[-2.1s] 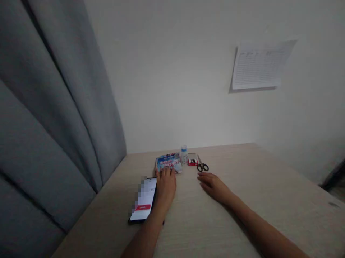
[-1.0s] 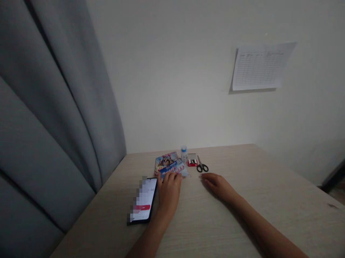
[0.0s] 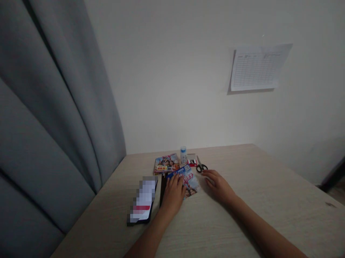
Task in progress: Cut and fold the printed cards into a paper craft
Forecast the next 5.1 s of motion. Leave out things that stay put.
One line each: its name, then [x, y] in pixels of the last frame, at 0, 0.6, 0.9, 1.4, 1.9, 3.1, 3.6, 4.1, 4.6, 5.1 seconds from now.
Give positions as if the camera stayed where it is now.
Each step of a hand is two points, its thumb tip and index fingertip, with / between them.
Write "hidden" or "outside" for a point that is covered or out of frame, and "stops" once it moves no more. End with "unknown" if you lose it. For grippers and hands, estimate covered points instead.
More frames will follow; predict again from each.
colorful printed square card: [184, 182] [194, 190] stops
left hand: [184, 186]/[184, 177] [192, 191]/[194, 182] [191, 186]/[192, 178] [192, 189]/[188, 178] [190, 188]/[182, 177] [191, 188]/[192, 177] [191, 188]/[183, 175] [190, 188]/[181, 176] [189, 186]/[182, 175] [188, 187]/[186, 180]
right hand: [207, 180]/[201, 175] [199, 189]/[194, 182] [198, 188]/[193, 180] [198, 190]/[195, 178] [200, 188]/[202, 175] [198, 191]/[192, 180] [199, 192]/[197, 177] [198, 191]/[202, 176] [203, 188]/[203, 176] [210, 187]/[201, 177]

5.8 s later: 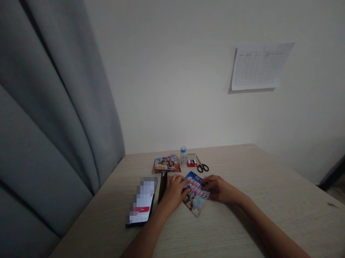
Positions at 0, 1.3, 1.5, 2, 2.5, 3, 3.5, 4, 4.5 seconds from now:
colorful printed square card: [195, 191] [194, 183] stops
left hand: [189, 189]/[191, 183] [183, 193]/[181, 192] [182, 188]/[180, 191] [182, 184]/[185, 182] [184, 186]/[186, 185] [184, 185]/[185, 186] [183, 186]/[185, 185] [186, 185]/[185, 185] [185, 185]/[187, 180]
right hand: [209, 198]/[201, 191] [208, 189]/[207, 191] [207, 184]/[206, 187] [207, 182]/[204, 183] [206, 186]/[202, 185] [206, 184]/[201, 183] stops

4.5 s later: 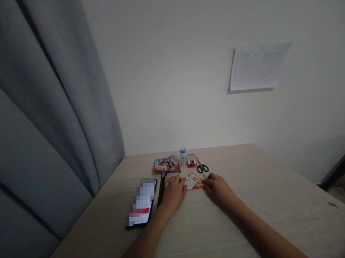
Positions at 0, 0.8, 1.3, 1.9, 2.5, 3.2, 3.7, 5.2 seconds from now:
left hand: [185, 186]/[187, 181] [186, 186]/[189, 180] [186, 185]/[188, 181] [188, 185]/[192, 179] [188, 185]/[193, 176] [193, 184]/[193, 176] stops
right hand: [205, 184]/[201, 182] [205, 185]/[201, 182] [205, 184]/[201, 182] [205, 185]/[201, 183] [205, 185]/[201, 182] [205, 185]/[202, 184] [198, 184]/[204, 182] [220, 185]/[217, 170]

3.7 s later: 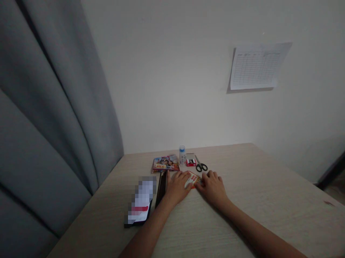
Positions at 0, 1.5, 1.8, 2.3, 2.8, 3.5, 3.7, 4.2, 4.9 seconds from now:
left hand: [192, 184]/[192, 174] [192, 184]/[191, 175] [192, 184]/[191, 175] [192, 184]/[192, 175] [193, 183]/[193, 173] [193, 186]/[189, 178] [191, 185]/[187, 179] [184, 186]/[183, 181] [178, 185]/[179, 181]
right hand: [196, 183]/[202, 180] [218, 184]/[215, 169] [222, 183]/[215, 170] [210, 182]/[206, 175] [210, 185]/[200, 179] [202, 184]/[201, 180] stops

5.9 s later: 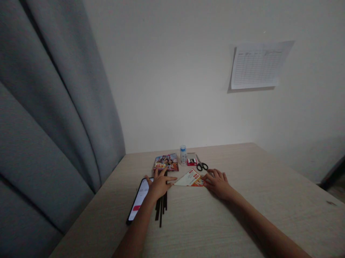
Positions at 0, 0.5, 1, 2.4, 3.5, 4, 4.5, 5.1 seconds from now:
left hand: [171, 185]/[176, 179] [177, 179]/[181, 174] [191, 188]/[189, 184] [190, 192]/[188, 182] [179, 196]/[183, 186] [173, 197]/[180, 187] [172, 198]/[179, 187] [184, 190]/[186, 181]
right hand: [204, 183]/[203, 180] [205, 184]/[202, 179] [202, 185]/[201, 179] [202, 187]/[201, 178] [210, 184]/[205, 178] [212, 182]/[205, 178] [213, 183]/[205, 178] [205, 184]/[204, 179]

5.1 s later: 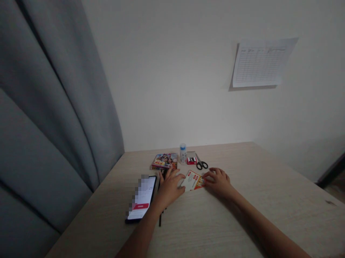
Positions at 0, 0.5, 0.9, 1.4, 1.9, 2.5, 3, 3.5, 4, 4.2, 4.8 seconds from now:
left hand: [183, 189]/[186, 180] [190, 187]/[190, 183] [193, 185]/[189, 182] [193, 186]/[190, 181] [187, 187]/[187, 180] [178, 187]/[180, 182] [175, 188]/[178, 182] [173, 188]/[178, 183] [172, 189]/[178, 183] [171, 188]/[177, 183] [178, 185]/[180, 183]
right hand: [204, 182]/[204, 178] [199, 185]/[203, 178] [197, 184]/[203, 177] [199, 185]/[203, 177] [201, 184]/[203, 177] [204, 184]/[203, 176] [207, 184]/[205, 177] [210, 185]/[204, 179] [212, 185]/[204, 179] [212, 184]/[204, 179] [206, 182]/[204, 179]

